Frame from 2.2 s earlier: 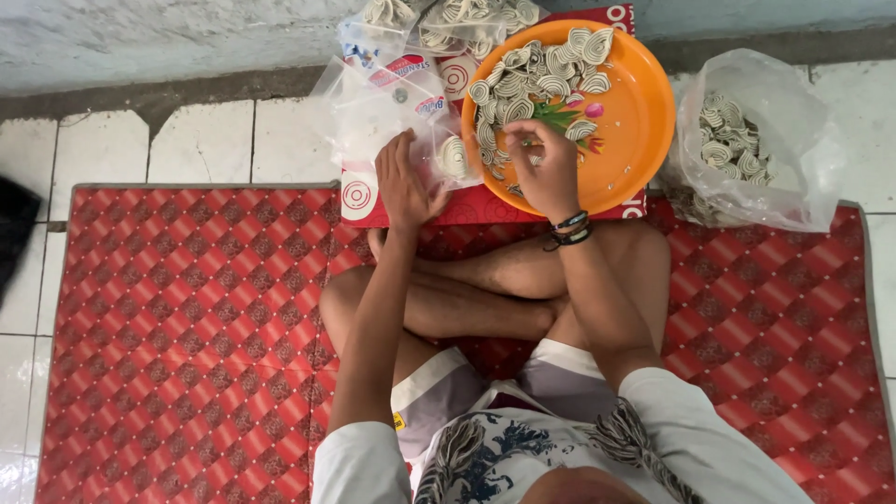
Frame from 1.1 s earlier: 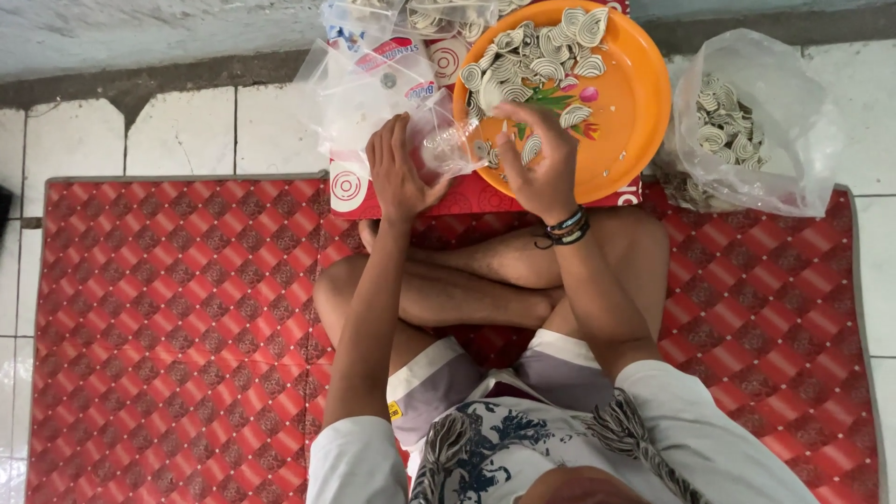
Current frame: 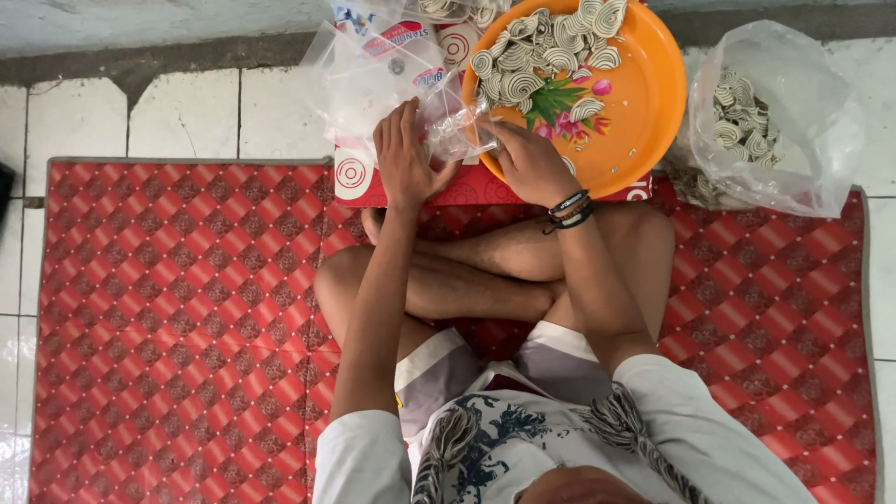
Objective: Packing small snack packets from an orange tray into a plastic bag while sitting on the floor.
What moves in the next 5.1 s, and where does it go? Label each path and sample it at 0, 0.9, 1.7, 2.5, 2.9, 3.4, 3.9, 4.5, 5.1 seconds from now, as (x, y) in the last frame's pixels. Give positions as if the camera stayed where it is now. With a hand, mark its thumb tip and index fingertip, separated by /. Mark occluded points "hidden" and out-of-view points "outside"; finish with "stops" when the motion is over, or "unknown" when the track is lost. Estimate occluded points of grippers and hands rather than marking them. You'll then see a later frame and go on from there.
striped spiral cracker: hidden hidden hidden (519, 150) (500, 141) (507, 136) (499, 124) (475, 139) hidden
left hand: (465, 150)/(417, 102) (466, 151)/(419, 102) (466, 150)/(420, 103) (468, 153)/(422, 104) (475, 168)/(443, 105) (477, 171)/(445, 108) stops
right hand: (503, 148)/(481, 126) (506, 154)/(497, 146) (507, 159)/(499, 151) (520, 139)/(516, 130) (499, 132)/(496, 122) (503, 121)/(510, 122) (509, 134)/(513, 110) (512, 132)/(508, 116) (469, 170)/(475, 156)

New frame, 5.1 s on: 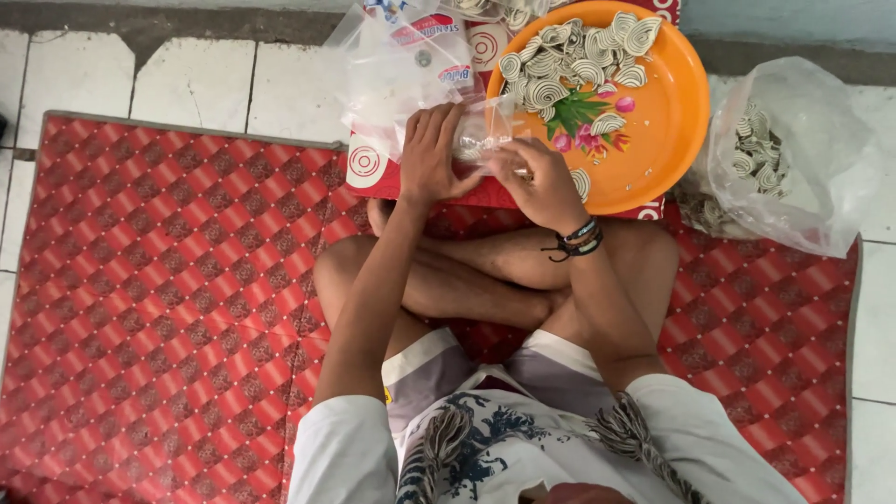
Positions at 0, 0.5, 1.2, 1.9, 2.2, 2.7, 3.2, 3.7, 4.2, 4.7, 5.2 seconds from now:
small clear plastic bag: (480, 136) (489, 131) (458, 114) (504, 127) (505, 127) (494, 118) (493, 116) (491, 117) (483, 107) (437, 104) (472, 113)
striped spiral cracker: (606, 123) (606, 123) (590, 136) (571, 107) (535, 124) (492, 127) (490, 124) (491, 124) (482, 116) hidden hidden
striped spiral cracker: (578, 183) (578, 183) (578, 183) (578, 183) (578, 183) (578, 183) (578, 183) (578, 183) (578, 183) (563, 180) (555, 148)
left hand: (492, 172)/(463, 104) (493, 160)/(453, 100) (478, 157)/(425, 99) (492, 157)/(457, 98) (493, 154)/(464, 100) (488, 149)/(447, 92) (487, 147)/(446, 92) (485, 150)/(448, 93) (482, 142)/(438, 87) (455, 137)/(405, 97) (486, 150)/(435, 96)
right hand: (490, 166)/(495, 152) (524, 145)/(507, 144) (583, 157)/(585, 121) (585, 118)/(595, 108) (558, 126)/(570, 109) (551, 185)/(547, 149) (539, 172)/(528, 147) (534, 177)/(519, 157) (563, 153)/(561, 137) (568, 180)/(565, 158) (569, 153)/(565, 133)

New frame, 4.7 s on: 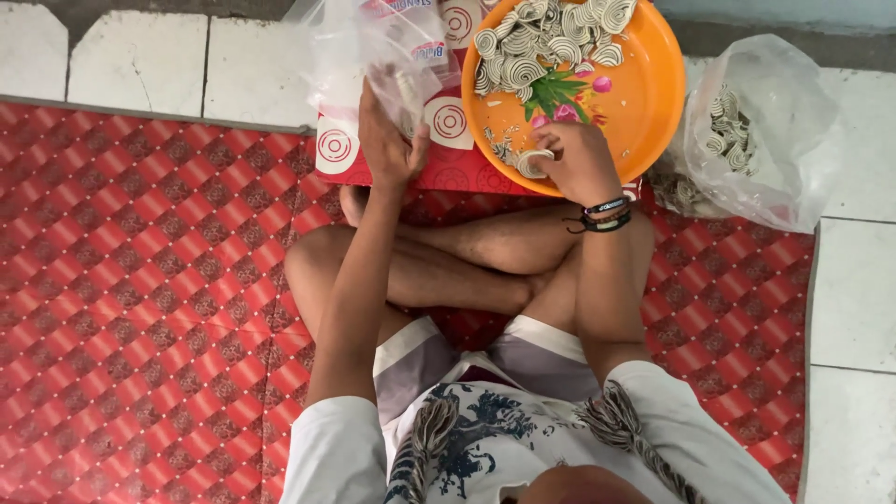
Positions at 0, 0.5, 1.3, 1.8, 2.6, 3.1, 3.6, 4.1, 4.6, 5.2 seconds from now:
small clear plastic bag: (403, 84) (440, 93) (453, 96) (457, 96) (470, 102) (483, 100) (439, 79) (444, 75) (447, 75) (482, 102)
striped spiral cracker: (533, 164) (525, 131) (500, 144) (502, 143) (513, 140) (563, 82) (427, 103) (426, 103) (428, 103) (448, 123)
left hand: (423, 119)/(369, 76) (455, 132)/(402, 75) (459, 130)/(413, 74) (460, 130)/(418, 75) (464, 130)/(431, 74) (465, 134)/(446, 74) (446, 122)/(397, 69) (447, 119)/(400, 67) (448, 122)/(403, 67) (460, 138)/(440, 76)
right hand: (537, 164)/(535, 141) (539, 136)/(534, 116) (512, 142)/(514, 137) (514, 150)/(512, 132) (521, 128)/(533, 144) (579, 86)/(574, 94) (542, 100)/(541, 97) (501, 138)/(496, 127) (501, 148)/(481, 137) (528, 120)/(529, 100)

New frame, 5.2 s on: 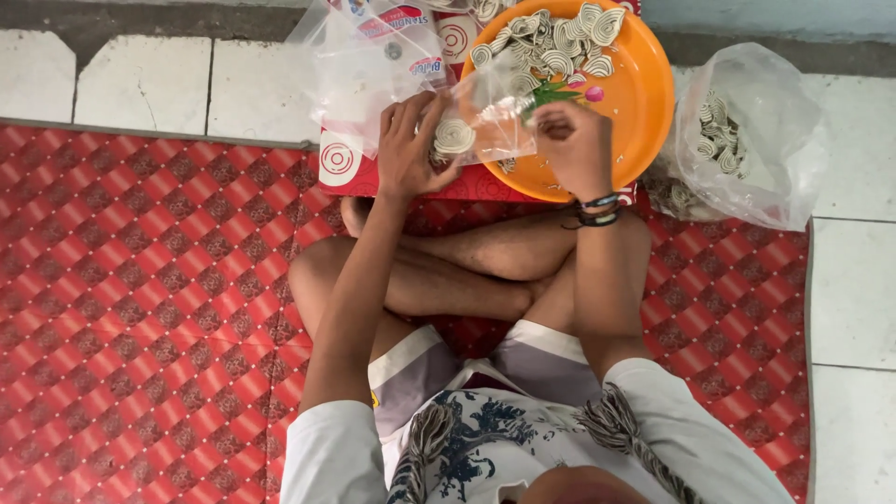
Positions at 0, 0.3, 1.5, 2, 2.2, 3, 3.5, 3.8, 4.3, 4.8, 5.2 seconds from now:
small clear plastic bag: (486, 116) (492, 119) (469, 94) (472, 94) (467, 97) (469, 100) (477, 104) (473, 104) (471, 115) stops
left hand: (464, 151)/(445, 92) (467, 154)/(459, 93) (461, 142)/(420, 81) (463, 138)/(417, 85) (460, 139)/(415, 86) (460, 145)/(415, 88) (464, 147)/(423, 91) stops
right hand: (530, 132)/(531, 114) (547, 109)/(563, 92) (565, 134)/(580, 103) (586, 130)/(580, 109) (581, 133)/(578, 123) (559, 141)/(576, 111) (559, 159)/(575, 128) (557, 161)/(572, 132) (553, 162)/(570, 141) (504, 143)/(516, 124) (507, 146)/(510, 144)

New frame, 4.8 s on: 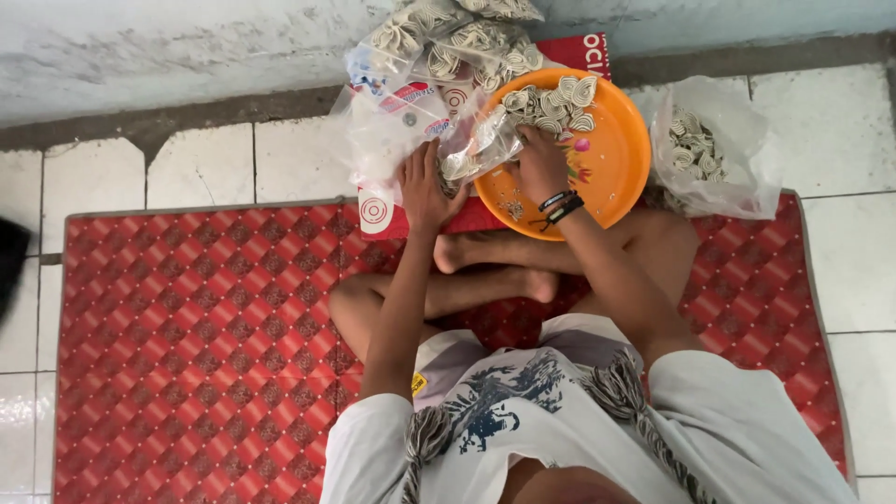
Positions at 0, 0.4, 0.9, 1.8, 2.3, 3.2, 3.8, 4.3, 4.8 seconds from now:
small clear plastic bag: (476, 148) (477, 143) (479, 152) (481, 153) (470, 146) (475, 145) (481, 146) (480, 150) (474, 168)
striped spiral cracker: hidden (511, 162) (545, 153) (496, 138) (462, 153) (464, 154) (469, 156) (464, 161) hidden
striped spiral cracker: hidden hidden hidden hidden hidden (509, 163) (536, 108) (498, 130) hidden
right hand: (509, 165)/(517, 148) (512, 166)/(515, 164) (535, 158)/(532, 149) (524, 129)/(523, 83) (532, 123)/(534, 104) (503, 169)/(512, 164) (528, 123)/(538, 100) (509, 116)/(506, 95) (481, 142)/(490, 174)

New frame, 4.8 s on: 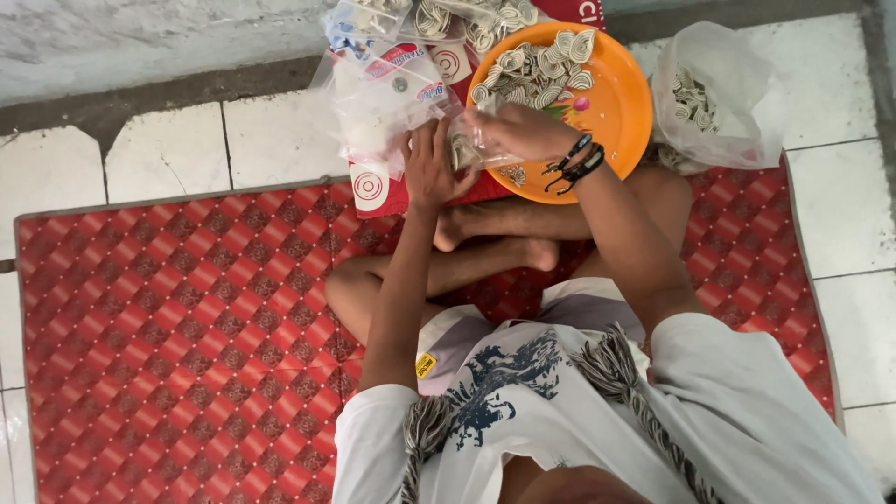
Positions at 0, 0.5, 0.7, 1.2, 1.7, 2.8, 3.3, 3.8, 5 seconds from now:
small clear plastic bag: (473, 143) (470, 148) (465, 140) (468, 128) (476, 121) (473, 115) (472, 115) (475, 119) (475, 123)
striped spiral cracker: hidden hidden hidden hidden (567, 75) (562, 109) (551, 109) (575, 103) (575, 104)
left hand: (480, 165)/(446, 117) (487, 174)/(446, 124) (487, 166)/(437, 119) (481, 155)/(431, 114) (482, 147)/(436, 106) (477, 147)/(438, 104) (473, 144)/(435, 104) (479, 153)/(438, 111) (476, 153)/(440, 111)
right hand: (480, 114)/(490, 149) (467, 169)/(455, 147) (465, 158)/(455, 129) (552, 69)/(549, 53) (555, 83)/(556, 69) (554, 120)/(547, 93) (548, 121)/(540, 101) (574, 126)/(574, 113) (529, 153)/(527, 162)

